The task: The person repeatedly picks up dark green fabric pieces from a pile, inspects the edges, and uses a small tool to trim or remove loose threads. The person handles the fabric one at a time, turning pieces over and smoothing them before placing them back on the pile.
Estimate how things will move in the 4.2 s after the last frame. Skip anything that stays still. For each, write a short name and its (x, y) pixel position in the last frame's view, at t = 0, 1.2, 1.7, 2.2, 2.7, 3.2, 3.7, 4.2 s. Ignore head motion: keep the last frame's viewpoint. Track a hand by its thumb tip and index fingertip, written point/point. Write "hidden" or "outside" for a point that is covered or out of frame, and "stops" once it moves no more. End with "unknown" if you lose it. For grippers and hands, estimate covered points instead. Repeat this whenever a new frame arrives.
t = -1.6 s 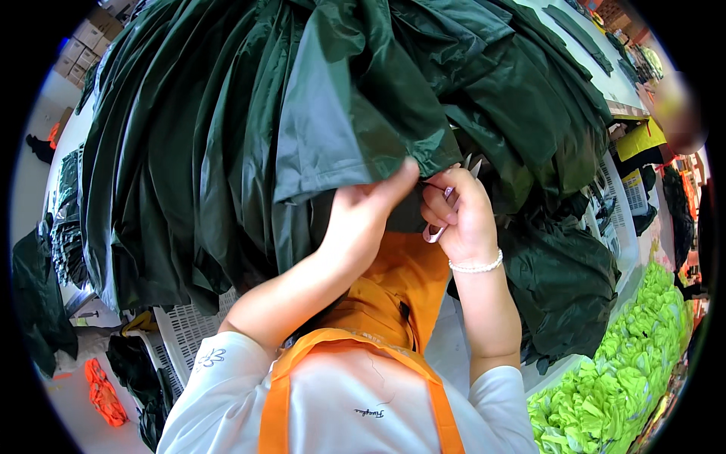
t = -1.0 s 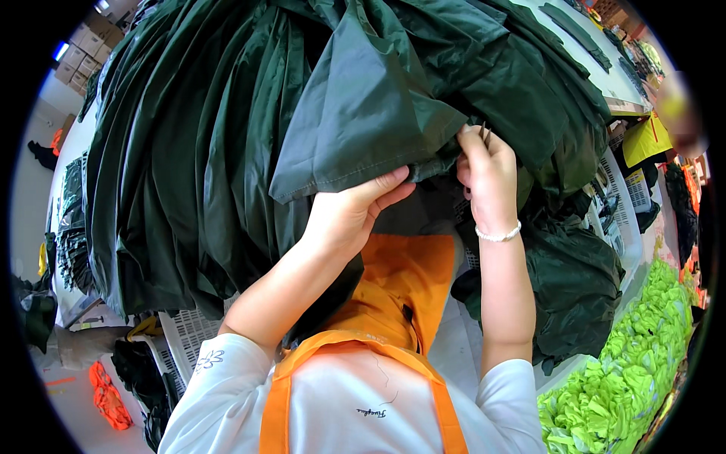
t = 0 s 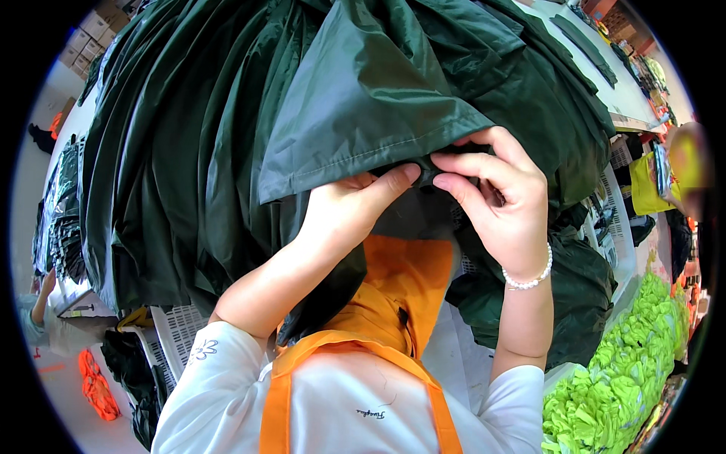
small pink thread snips: (495, 195) (475, 195) (455, 182) (458, 179) (465, 182) (479, 202) (522, 243) (456, 210)
left hand: (410, 176)/(403, 143) (413, 179)/(402, 141) (410, 178)/(407, 145) (407, 179)/(405, 150) (407, 175)/(410, 159) (375, 160)/(396, 149) (362, 142)/(410, 137) (402, 189)/(408, 183)
right hand: (447, 179)/(447, 159) (454, 196)/(472, 170) (435, 187)/(447, 163) (441, 189)/(446, 168) (444, 191)/(455, 169) (449, 188)/(456, 191) (483, 222)/(484, 214) (433, 186)/(420, 171)

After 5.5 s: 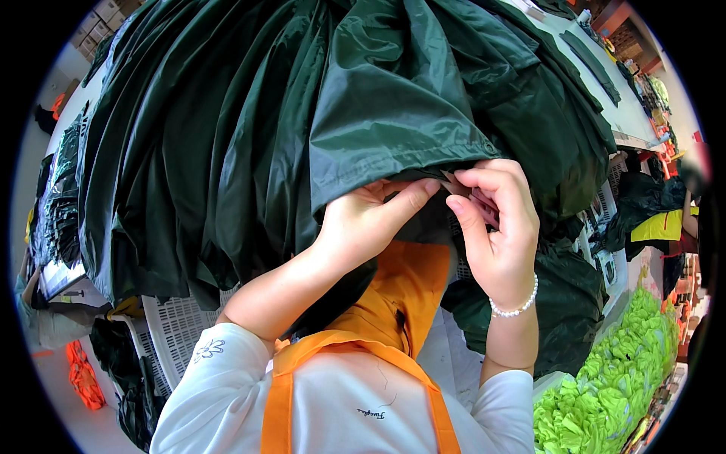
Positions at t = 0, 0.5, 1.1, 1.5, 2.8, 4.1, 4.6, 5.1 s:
small pink thread snips: (470, 193) (493, 208) (460, 226) (473, 236) hidden hidden hidden hidden
dark green garment piece: (395, 113) (404, 121) (430, 80) (429, 92) (413, 44) (196, 71) (184, 118) (184, 118)
dark green garment piece: hidden hidden hidden hidden hidden (415, 39) (425, 54) (406, 109)
left hand: (428, 189)/(432, 166) (430, 189)/(450, 199) (411, 164)/(439, 144) (394, 178)/(410, 158) (365, 146)/(335, 143) (243, 157)/(221, 147) (326, 163)/(317, 118) (293, 210)/(269, 186)
right hand: (450, 197)/(466, 180) (452, 198)/(478, 177) (468, 190)/(466, 175) (460, 192)/(468, 190) (436, 77)/(450, 49) (439, 78)/(445, 61) (467, 129)/(469, 123) (437, 179)/(430, 173)

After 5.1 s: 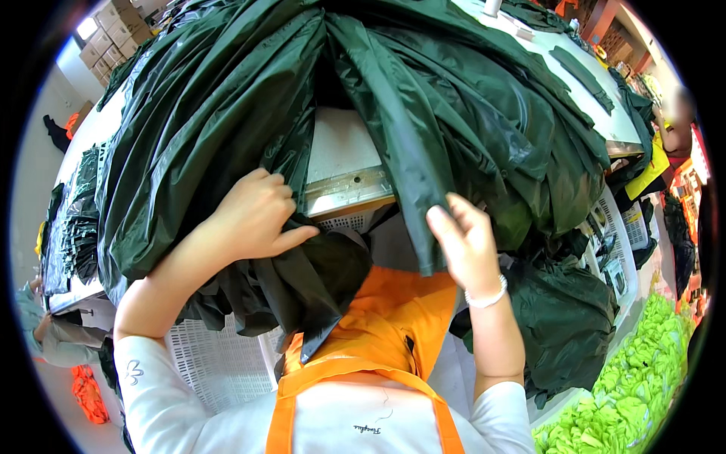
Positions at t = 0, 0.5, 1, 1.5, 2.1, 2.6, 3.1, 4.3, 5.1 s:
small pink thread snips: hidden (504, 242) (507, 219) (514, 222) (508, 225) (471, 263) (475, 231) hidden (478, 289)
dark green garment piece: (403, 148) (444, 166) (397, 177) (399, 171) (399, 182) (396, 155) (410, 166) (319, 145) (345, 202)
dark green garment piece: hidden hidden hidden hidden hidden hidden hidden (413, 175) (467, 227)
left hand: (307, 241)/(285, 219) (433, 236)/(437, 197) (311, 213)/(322, 188) (322, 190)/(328, 178) (319, 202)/(321, 153) (413, 215)/(429, 201) (405, 199)/(415, 184) (266, 206)/(293, 184) (457, 281)/(458, 251)
right hand: (434, 209)/(428, 204) (455, 246)/(471, 195) (478, 199)/(480, 203) (506, 200)/(501, 202) (485, 202)/(486, 203) (457, 224)/(455, 217) (455, 219)/(459, 206) (463, 182)/(474, 168) (520, 222)/(483, 219)

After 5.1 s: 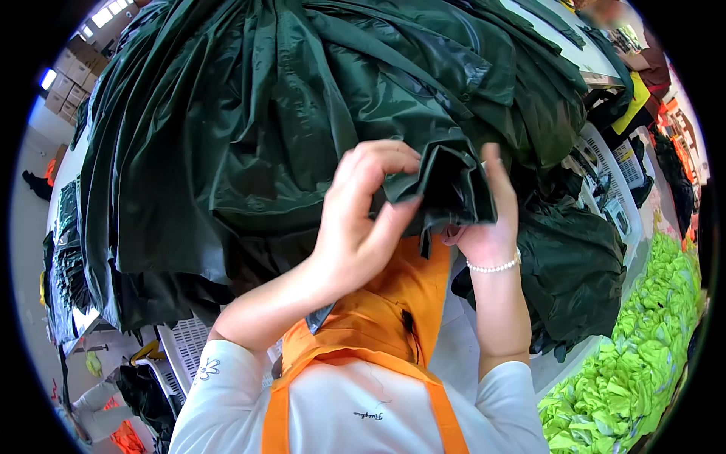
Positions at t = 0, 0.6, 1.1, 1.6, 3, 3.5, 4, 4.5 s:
small pink thread snips: (456, 230) (524, 213) (501, 247) (468, 265) (452, 237) (445, 237) hidden hidden
dark green garment piece: (431, 165) (406, 155) (403, 161) (397, 140) (368, 154) (367, 156) (342, 199) (289, 251)
left hand: (421, 220)/(412, 182) (318, 126)/(337, 114) (317, 126)/(335, 116) (409, 213)/(422, 201) (387, 235)/(398, 227) (383, 235)/(396, 225) (348, 308)/(341, 300) (313, 185)/(306, 167)
right hand: (490, 147)/(444, 149) (487, 199)/(485, 211) (447, 230)/(479, 208) (463, 215)/(466, 216) (438, 259)/(445, 232) (433, 259)/(441, 233) (450, 187)/(455, 142) (317, 242)/(305, 223)

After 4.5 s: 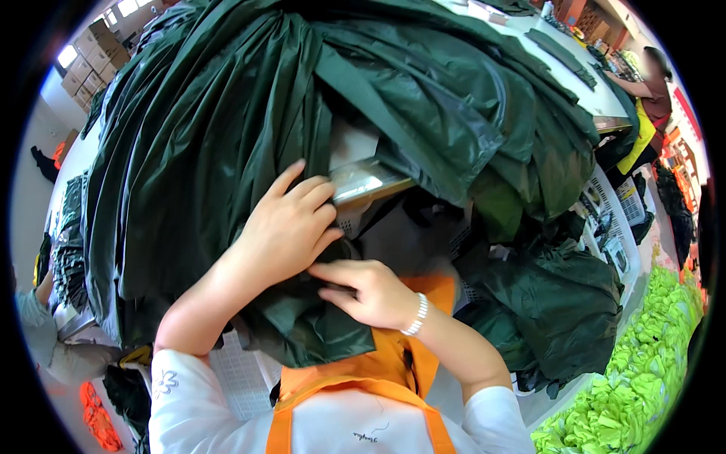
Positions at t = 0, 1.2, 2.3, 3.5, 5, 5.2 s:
small pink thread snips: hidden hidden (453, 193) (470, 182) (460, 195) (443, 213)
dark green garment piece: (414, 131) (326, 160) (353, 157) (357, 162) (315, 141) (225, 174)
left hand: (334, 232)/(329, 212) (237, 169)/(236, 183) (310, 135)/(297, 145) (385, 151)/(387, 116) (301, 209)/(275, 202) (176, 168)/(169, 160)
right hand: (332, 286)/(323, 267) (429, 210)/(423, 180) (419, 187)/(426, 172) (416, 175)/(424, 156) (422, 195)/(437, 171) (456, 183)/(473, 154)

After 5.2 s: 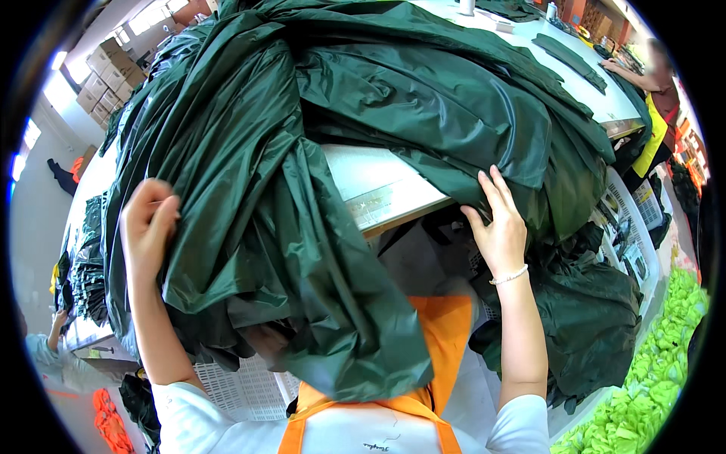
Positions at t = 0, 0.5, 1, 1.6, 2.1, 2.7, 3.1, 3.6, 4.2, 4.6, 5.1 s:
small pink thread snips: (450, 243) (414, 283) (385, 313) (438, 272) (544, 199) (484, 232) (448, 207) (424, 231) (432, 244) (427, 218) (401, 213)
dark green garment piece: (238, 210) (297, 158) (271, 181) hidden hidden hidden hidden hidden hidden hidden hidden
dark green garment piece: (459, 119) (467, 111) (358, 192) (326, 241) (388, 233) (341, 215) (271, 221) (292, 224) (251, 249) (286, 235) (294, 235)
left hand: (190, 207)/(184, 198) (372, 246)/(367, 212) (343, 285)/(340, 230) (349, 256)/(342, 234) (336, 248)/(322, 235) (321, 241)/(381, 191) (364, 223)/(364, 214) (356, 198)/(359, 214) (375, 208)/(373, 221) (367, 193)/(371, 206) (366, 195)/(373, 204)
right hand: (466, 208)/(482, 178) (518, 161)/(546, 143) (387, 308)/(373, 279) (386, 268)/(416, 240) (522, 165)/(522, 157) (453, 207)/(445, 200) (407, 203)/(409, 204) (424, 237)/(415, 206) (395, 224)/(398, 218) (423, 224)/(411, 187) (405, 225)/(387, 189)

